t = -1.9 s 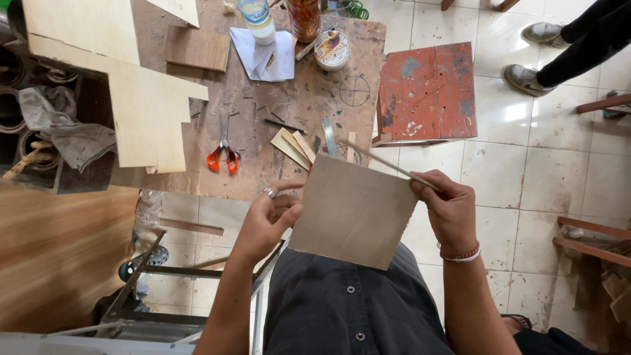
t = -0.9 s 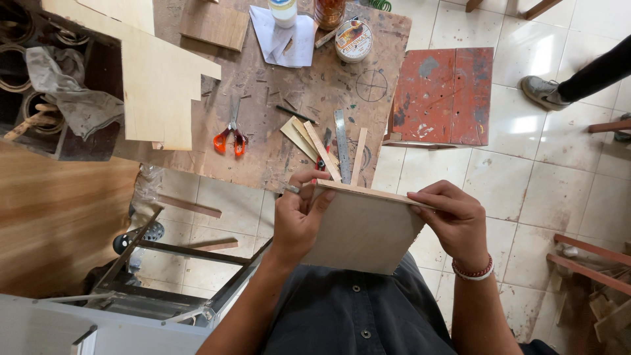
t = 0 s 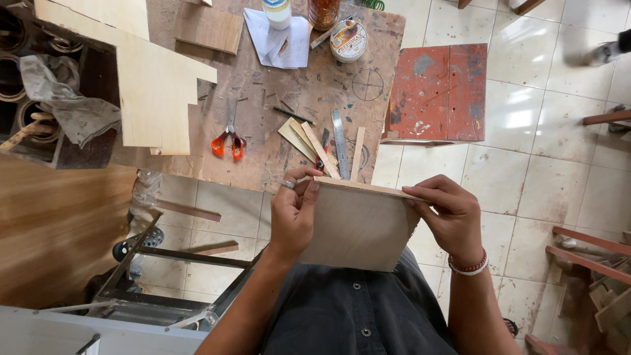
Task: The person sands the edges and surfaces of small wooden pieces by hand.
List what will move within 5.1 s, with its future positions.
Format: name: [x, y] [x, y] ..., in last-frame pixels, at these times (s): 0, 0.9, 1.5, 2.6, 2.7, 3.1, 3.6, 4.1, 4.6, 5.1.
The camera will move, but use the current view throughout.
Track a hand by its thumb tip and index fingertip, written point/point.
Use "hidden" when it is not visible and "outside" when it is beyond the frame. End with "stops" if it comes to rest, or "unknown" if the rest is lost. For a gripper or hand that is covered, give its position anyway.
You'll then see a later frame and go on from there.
square plywood panel: [359, 228] [355, 226] [354, 228] [352, 228] [351, 228] [355, 225] [354, 228] [346, 229] [340, 228] [341, 230]
thin wooden strip: [366, 187] [363, 185] [358, 183] [359, 181] [357, 181] [358, 178] [356, 181] [345, 181] [337, 180] [339, 183]
left hand: [314, 184]/[321, 178] [303, 183]/[315, 179] [309, 183]/[315, 178] [312, 186]/[318, 181] [311, 186]/[316, 180] [315, 184]/[319, 177] [317, 185]/[321, 177] [305, 187]/[310, 179] [299, 189]/[301, 182] [299, 192]/[301, 185]
right hand: [409, 199]/[408, 188] [411, 196]/[414, 185] [408, 190]/[405, 183] [402, 193]/[400, 177] [402, 195]/[401, 177] [397, 188]/[402, 164] [376, 183]/[368, 178] [370, 188]/[363, 172] [411, 173]/[405, 166] [386, 182]/[381, 173]

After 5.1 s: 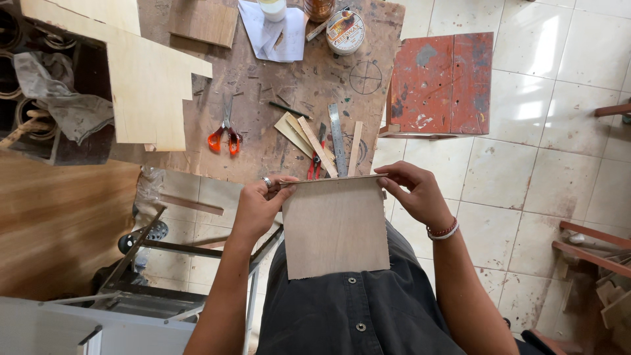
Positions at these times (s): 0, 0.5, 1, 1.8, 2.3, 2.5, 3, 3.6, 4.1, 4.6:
square plywood panel: [334, 228] [327, 185] [355, 187] [360, 197] [357, 205] [355, 206] [349, 208] [355, 203] stops
thin wooden strip: [333, 179] [399, 110] [372, 139] [379, 142] [357, 152] [356, 154] [350, 156] [359, 153] stops
left hand: [293, 189]/[295, 182] [273, 177]/[269, 164] [299, 192]/[295, 188] [339, 139]/[339, 123] [330, 150]/[327, 136] [329, 153]/[324, 137] [311, 146]/[318, 149] [315, 137]/[324, 143] [321, 136]/[329, 143] [322, 135]/[329, 145]
right hand: [381, 179]/[375, 169] [414, 153]/[415, 145] [403, 161]/[406, 153] [415, 155]/[413, 145] [408, 167]/[405, 157] [408, 168]/[404, 158] [404, 170]/[400, 159] [415, 172]/[417, 160] [417, 168]/[422, 157] [414, 169]/[418, 159]

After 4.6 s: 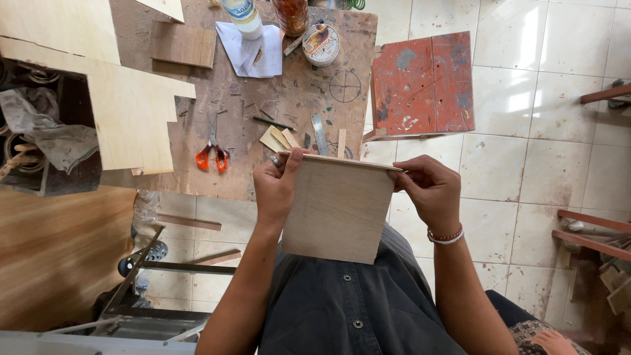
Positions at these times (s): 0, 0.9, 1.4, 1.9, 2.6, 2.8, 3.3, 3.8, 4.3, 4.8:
square plywood panel: [338, 211] [334, 211] [333, 210] [334, 211] [329, 211] [327, 209] [315, 200] [344, 207] [378, 216] [389, 217]
thin wooden strip: [341, 161] [337, 162] [336, 160] [337, 160] [336, 164] [335, 162] [321, 151] [352, 156] [389, 167] [402, 168]
left hand: [300, 148]/[309, 157] [297, 149]/[305, 159] [298, 148]/[306, 157] [303, 146]/[308, 158] [300, 152]/[305, 153] [305, 155]/[305, 152] [289, 147]/[287, 144] [320, 159]/[314, 149] [354, 172]/[343, 162] [365, 173]/[344, 154]
right hand: [394, 173]/[396, 164] [388, 176]/[392, 160] [386, 174]/[391, 160] [390, 172]/[391, 162] [385, 174]/[386, 164] [388, 171]/[385, 161] [376, 158]/[369, 147] [401, 164]/[394, 154] [434, 172]/[426, 165] [445, 174]/[437, 166]

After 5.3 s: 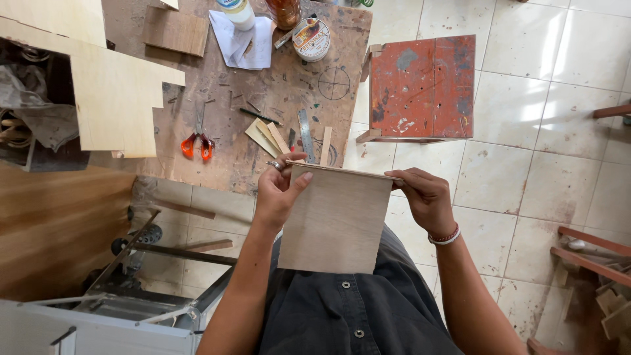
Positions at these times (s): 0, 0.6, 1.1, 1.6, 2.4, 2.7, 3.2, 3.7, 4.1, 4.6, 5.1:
square plywood panel: [334, 219] [269, 223] [237, 229] [239, 226] [175, 160] [195, 159] [280, 193] [334, 245] [456, 349] outside outside
thin wooden strip: [342, 171] [289, 175] [264, 185] [267, 182] [318, 166] [316, 161] [311, 152] [311, 152] [311, 152] hidden hidden
left hand: [310, 178]/[302, 161] [251, 180]/[255, 169] [223, 185]/[232, 178] [223, 183]/[235, 174] [191, 203]/[203, 205] [211, 219]/[227, 214] [248, 227]/[202, 170] [316, 223]/[303, 214] [444, 315]/[428, 295] outside outside
right hand: [397, 180]/[388, 172] [336, 190]/[328, 183] [307, 202]/[298, 195] [310, 200]/[301, 192] [333, 173]/[331, 173] [329, 162]/[305, 167] [312, 211]/[312, 207] [376, 269]/[387, 262] outside outside outside

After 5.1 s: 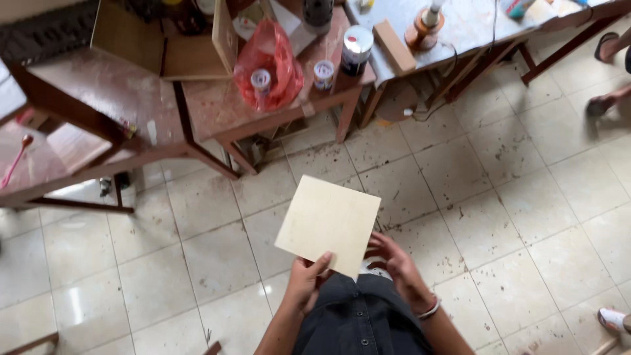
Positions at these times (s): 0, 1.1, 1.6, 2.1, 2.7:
square plywood panel: [328, 226] hidden hidden hidden [424, 8]
small piece of sandpaper: hidden outside [253, 16] outside outside
left hand: [328, 250]/[321, 246] [308, 39]/[295, 41] [258, 34]/[250, 25] outside outside

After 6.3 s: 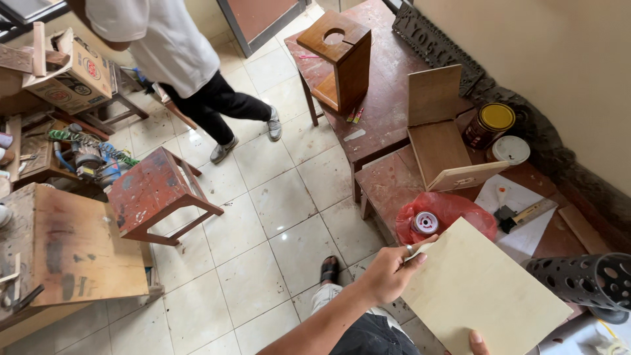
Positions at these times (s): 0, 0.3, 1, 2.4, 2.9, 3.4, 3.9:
square plywood panel: hidden [483, 282] [440, 268] [461, 301] outside [536, 339] [544, 336]
small piece of sandpaper: [419, 251] [403, 248] [377, 216] [433, 233] [482, 272] [480, 267] [519, 267]
left hand: [425, 257]/[438, 237] [408, 253]/[422, 234] [373, 226]/[372, 230] [428, 243]/[425, 242] [475, 283]/[463, 290] [484, 276]/[499, 268] [518, 270]/[531, 273]

